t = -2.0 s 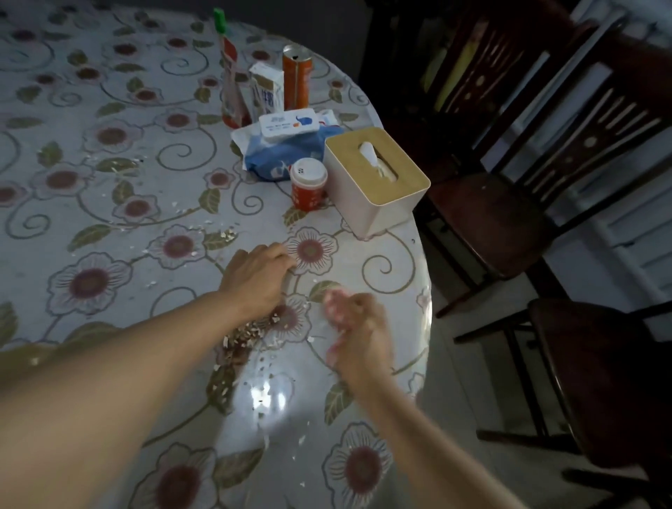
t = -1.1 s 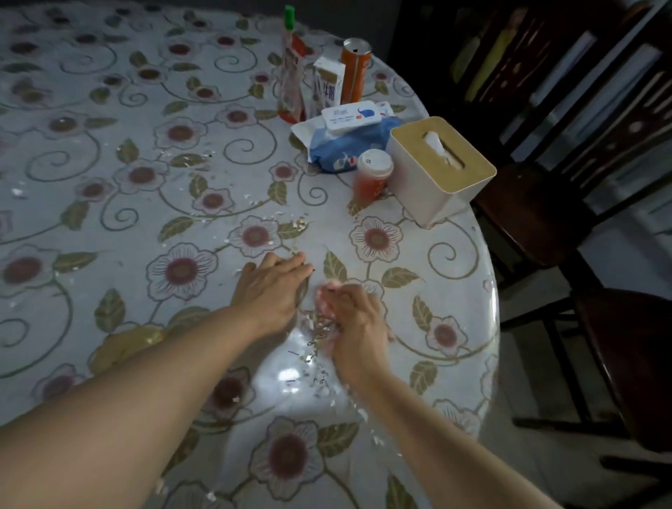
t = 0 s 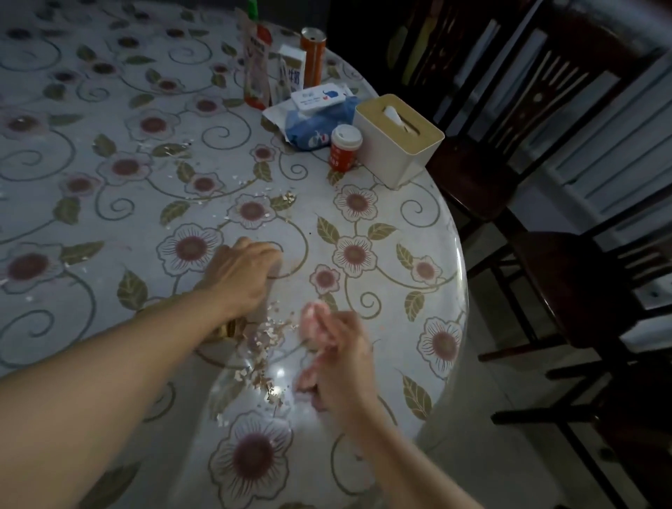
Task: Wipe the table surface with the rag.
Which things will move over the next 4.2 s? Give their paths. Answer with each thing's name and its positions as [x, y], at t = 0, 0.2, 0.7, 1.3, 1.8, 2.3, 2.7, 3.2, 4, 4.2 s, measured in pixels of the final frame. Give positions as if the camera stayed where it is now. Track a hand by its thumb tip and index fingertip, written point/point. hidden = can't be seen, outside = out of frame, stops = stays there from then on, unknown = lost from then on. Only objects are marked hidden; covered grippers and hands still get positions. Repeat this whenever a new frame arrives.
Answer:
pink rag: [315, 331] [378, 275] [279, 284] [181, 288] [310, 181] [112, 267] [239, 170] [153, 195] [147, 155] [88, 210]
pile of shell crumbs: [265, 359] [233, 367] [233, 367] [233, 367] hidden hidden hidden hidden hidden hidden
left hand: [251, 269]/[282, 257] [236, 264]/[255, 254] [206, 256]/[229, 228] [179, 247]/[188, 213] [143, 219]/[150, 186] [104, 219]/[125, 204] [93, 203]/[117, 183] [106, 198]/[123, 171] [84, 171]/[77, 139] [62, 168]/[72, 143]
right hand: [321, 351]/[316, 317] [386, 300]/[387, 252] [291, 296]/[276, 270] [180, 290]/[169, 288] [313, 203]/[317, 171] [133, 264]/[110, 266] [251, 180]/[232, 161] [175, 208]/[147, 190] [165, 164]/[139, 149] [112, 217]/[75, 206]

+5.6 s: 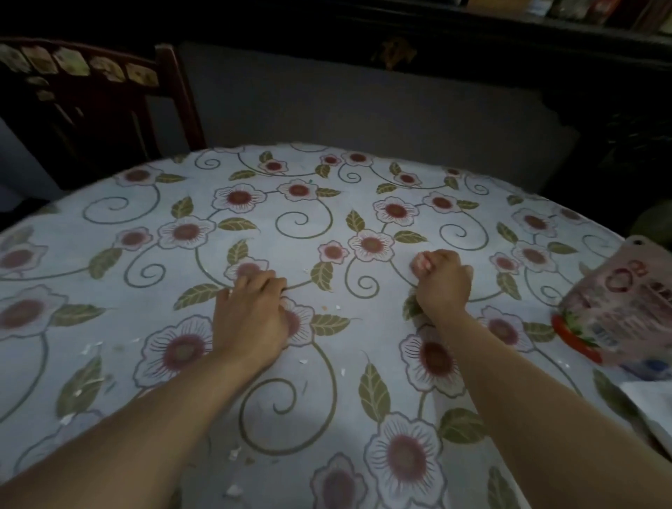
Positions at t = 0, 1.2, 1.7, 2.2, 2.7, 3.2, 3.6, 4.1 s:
pink rag: [422, 265] [265, 261] [198, 381] [248, 243] [30, 434] outside [119, 239] outside
left hand: [280, 302]/[283, 276] [190, 293]/[204, 268] [135, 307]/[159, 288] [120, 296]/[143, 275] [31, 308]/[59, 280] outside/[19, 296] outside outside
right hand: [435, 276]/[420, 267] [292, 273]/[270, 254] [224, 367]/[186, 379] [251, 260]/[247, 245] [35, 426]/[15, 439] outside [130, 252]/[104, 247] outside

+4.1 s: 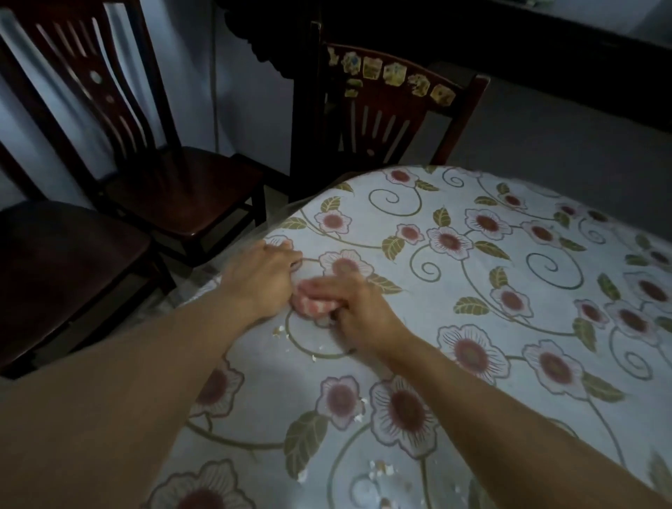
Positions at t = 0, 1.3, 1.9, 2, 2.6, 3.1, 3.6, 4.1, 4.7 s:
pink rag: [313, 302] [233, 378] outside outside outside [521, 398] outside outside outside
left hand: [286, 263]/[302, 251] [108, 396]/[141, 353] [142, 438]/[180, 380] [210, 462]/[237, 393] [277, 458]/[294, 394] outside/[412, 452] outside outside outside
right hand: [339, 299]/[305, 282] [275, 374]/[217, 363] outside outside outside [539, 431]/[500, 391] outside outside outside

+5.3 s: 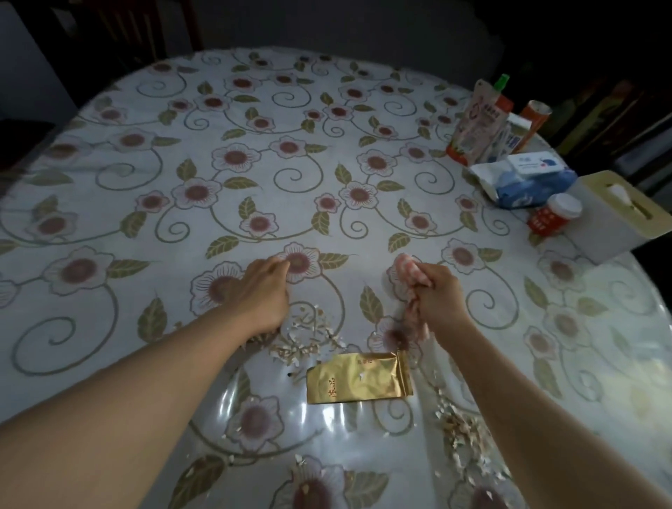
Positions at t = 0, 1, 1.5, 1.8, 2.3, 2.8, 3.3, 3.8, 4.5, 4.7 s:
pink rag: [411, 278] [457, 289] [364, 331] [508, 365] [495, 422] [354, 385] [452, 364] [409, 325] [402, 416] [389, 441]
pile of shell crumbs: [464, 432] [464, 432] [464, 432] [464, 432] [450, 417] [380, 396] [309, 375] stops
left hand: [282, 283]/[286, 256] [340, 294]/[351, 278] [368, 311]/[370, 292] [361, 335]/[376, 308] [374, 359]/[381, 326] [348, 360]/[363, 325] [264, 343]/[275, 308] [217, 327]/[225, 291] [169, 385]/[183, 340] [161, 412]/[174, 362]
right hand: [420, 286]/[407, 290] [462, 294]/[444, 293] [373, 318]/[362, 318] [518, 373]/[509, 386] [499, 459]/[508, 410] [357, 410]/[353, 371] [455, 406]/[451, 356] [415, 339]/[398, 328] [407, 434]/[386, 433] [392, 471]/[397, 432]

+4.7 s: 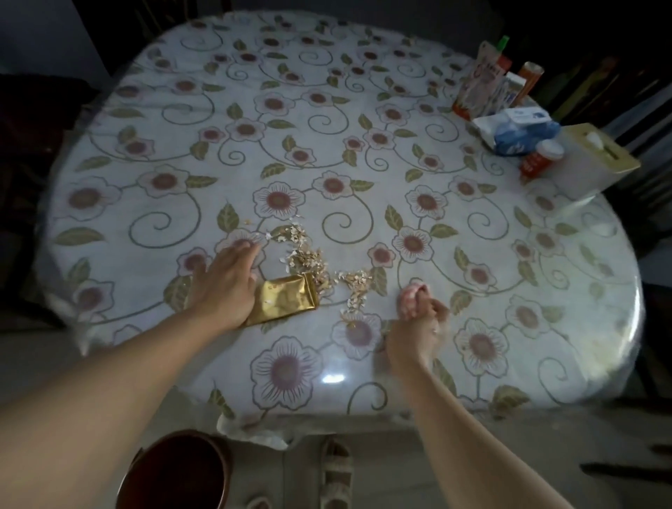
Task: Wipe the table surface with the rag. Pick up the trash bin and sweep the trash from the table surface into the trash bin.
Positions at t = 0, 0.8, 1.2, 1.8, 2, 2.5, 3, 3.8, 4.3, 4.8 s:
pink rag: [412, 300] [324, 253] [309, 193] [223, 209] [202, 229] [123, 236] [236, 255] [316, 249] stops
pile of shell crumbs: [317, 271] [298, 266] [292, 274] stops
left hand: [250, 269]/[254, 241] [196, 258]/[196, 230] [180, 244]/[174, 215] [139, 263]/[134, 236] [132, 262]/[132, 237] [80, 279]/[67, 241] [110, 285]/[117, 257] [181, 294]/[194, 252] [34, 419]/[59, 367] outside/[2, 480]
right hand: [415, 315]/[418, 294] [329, 268]/[317, 243] [317, 208]/[313, 187] [232, 213]/[215, 206] [203, 221]/[191, 228] [134, 227]/[110, 234] [246, 248]/[224, 262] [326, 238]/[313, 216] [209, 361]/[208, 315] [88, 508]/[88, 462]

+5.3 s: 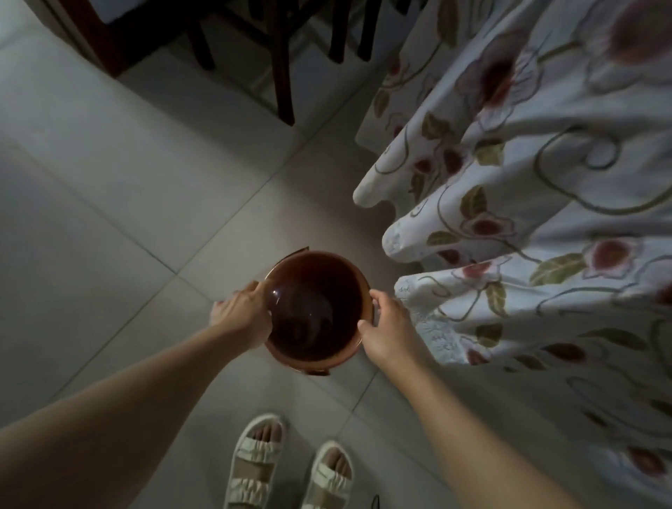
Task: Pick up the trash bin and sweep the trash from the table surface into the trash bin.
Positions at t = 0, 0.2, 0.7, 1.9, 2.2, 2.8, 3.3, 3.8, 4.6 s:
brown plastic trash bin: [314, 311] [314, 311] [313, 319] [444, 295] [462, 288] [419, 289] [420, 288] [442, 284] [461, 272]
left hand: [269, 305]/[276, 278] [266, 313]/[262, 286] [267, 306]/[258, 297] [439, 207]/[400, 161] [470, 183]/[450, 149] [430, 176]/[436, 160] [434, 168]/[448, 146] [440, 165]/[454, 143] [462, 169]/[441, 152]
right hand: [361, 318]/[370, 286] [354, 323]/[370, 290] [354, 333]/[379, 296] outside outside outside outside outside outside

